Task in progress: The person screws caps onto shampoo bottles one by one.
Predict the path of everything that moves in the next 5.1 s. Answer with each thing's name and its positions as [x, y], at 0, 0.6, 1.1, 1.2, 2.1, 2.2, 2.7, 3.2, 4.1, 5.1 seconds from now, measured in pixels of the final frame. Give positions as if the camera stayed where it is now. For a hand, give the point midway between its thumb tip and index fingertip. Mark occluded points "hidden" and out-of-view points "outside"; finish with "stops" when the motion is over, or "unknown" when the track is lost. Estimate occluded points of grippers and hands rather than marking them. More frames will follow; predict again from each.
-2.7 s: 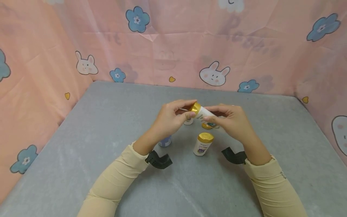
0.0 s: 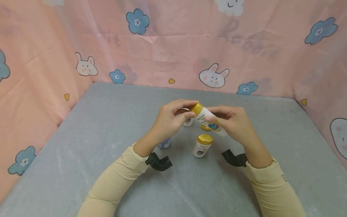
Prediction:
white shampoo bottle with blue label: [210, 121] [212, 121] [210, 119] [208, 118] [173, 94] [170, 93] [159, 97] [154, 107] [153, 112] hidden
gold bottle cap: [197, 109] [198, 109] [196, 105] [195, 103] [169, 81] [166, 80] [158, 84] [154, 93] [152, 100] [151, 100]
left hand: [202, 110] [202, 108] [201, 106] [200, 104] [174, 82] [172, 81] [163, 85] [159, 94] [158, 101] [179, 111]
right hand: [209, 115] [210, 114] [208, 110] [207, 109] [179, 91] [176, 90] [166, 90] [161, 98] [160, 104] [190, 93]

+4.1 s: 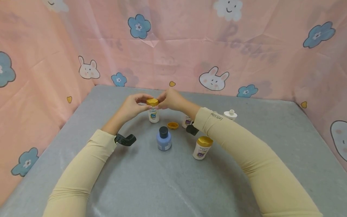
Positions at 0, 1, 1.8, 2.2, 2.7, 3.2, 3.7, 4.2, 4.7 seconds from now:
white shampoo bottle with purple label: [187, 121] [187, 121] [187, 121] [190, 118] [193, 115] [201, 112] [203, 114] stops
gold bottle cap: [173, 125] [173, 125] [173, 125] [174, 126] [173, 122] [177, 106] [181, 104] [182, 106] [183, 108]
left hand: [158, 103] [179, 113] [182, 122] [181, 125] [180, 121] [183, 107] [188, 105] [188, 107] [190, 108]
right hand: [161, 106] [190, 95] [196, 111] [194, 117] [196, 115] [204, 112] [205, 112] [206, 115] [204, 117]

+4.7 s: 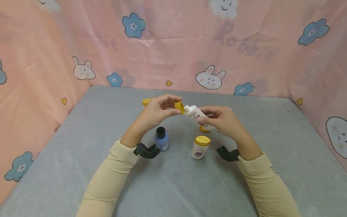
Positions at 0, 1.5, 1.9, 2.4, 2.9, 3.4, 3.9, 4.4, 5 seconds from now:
gold bottle cap: [179, 107] [184, 113] [184, 112] [184, 113] [184, 111] [185, 109] stops

